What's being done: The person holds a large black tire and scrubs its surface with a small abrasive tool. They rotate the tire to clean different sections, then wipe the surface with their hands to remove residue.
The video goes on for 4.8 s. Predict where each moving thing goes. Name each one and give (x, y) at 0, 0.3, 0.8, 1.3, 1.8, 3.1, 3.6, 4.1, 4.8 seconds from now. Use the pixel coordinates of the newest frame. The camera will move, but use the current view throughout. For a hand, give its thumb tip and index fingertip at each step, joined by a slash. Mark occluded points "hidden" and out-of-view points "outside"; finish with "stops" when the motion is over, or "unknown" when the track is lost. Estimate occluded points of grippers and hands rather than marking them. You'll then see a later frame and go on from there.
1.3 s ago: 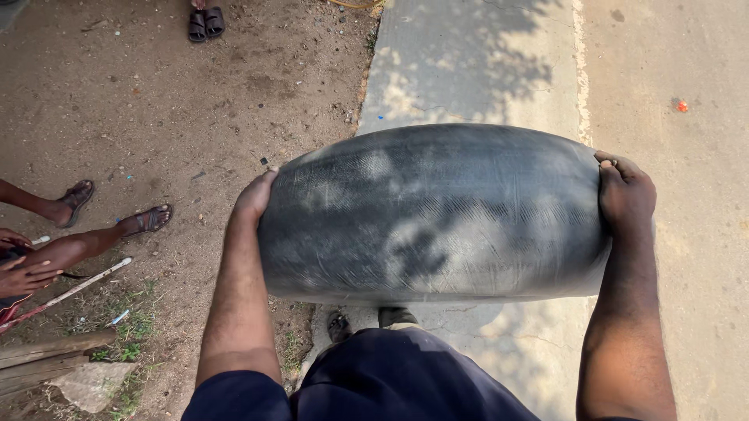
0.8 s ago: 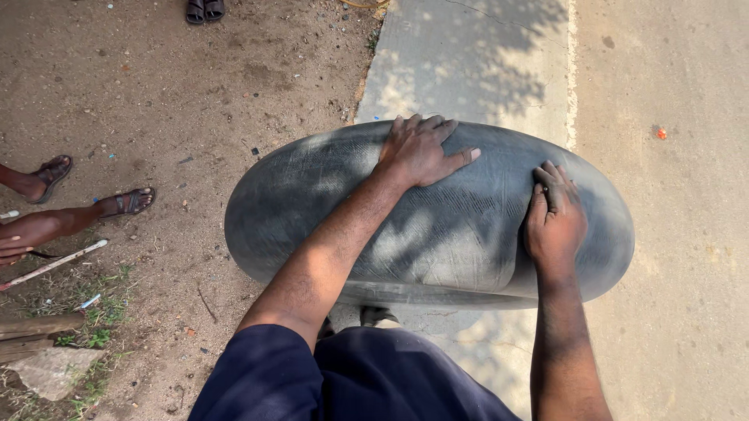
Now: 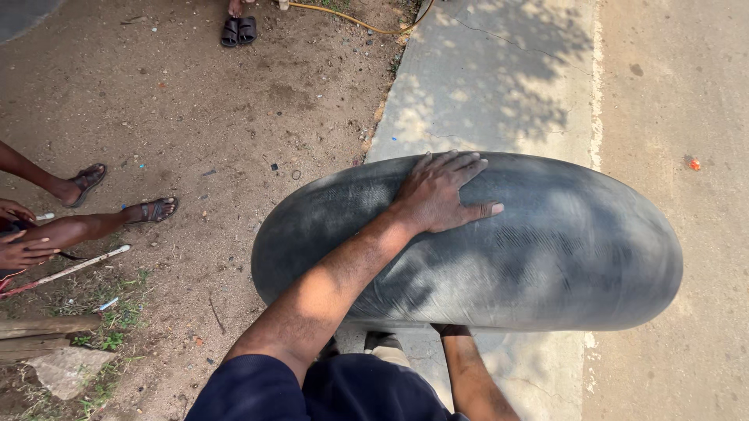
large black inflated tire tube: (466, 241) (483, 268) (436, 240) (431, 268) (456, 261) hidden (440, 226) (460, 243) (484, 256)
small stick-like abrasive tool: hidden hidden hidden hidden (667, 362) hidden hidden (657, 262) hidden
left hand: (489, 212)/(470, 161) (326, 217)/(315, 200) (449, 265)/(437, 196) (421, 208)/(402, 171) (470, 219)/(454, 176) unknown
right hand: (428, 287)/(432, 271) (413, 273)/(417, 264) (437, 258)/(442, 247) (460, 286)/(467, 274) (674, 364)/(674, 351) unknown

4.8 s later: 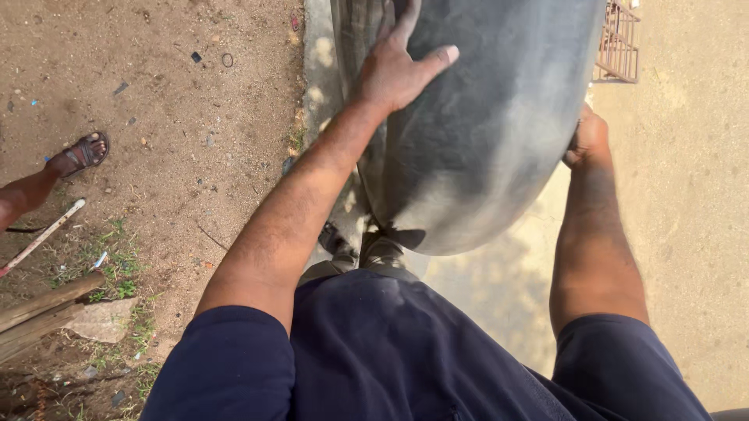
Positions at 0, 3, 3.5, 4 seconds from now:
large black inflated tire tube: (468, 111) outside outside hidden
left hand: (460, 60)/outside outside outside outside

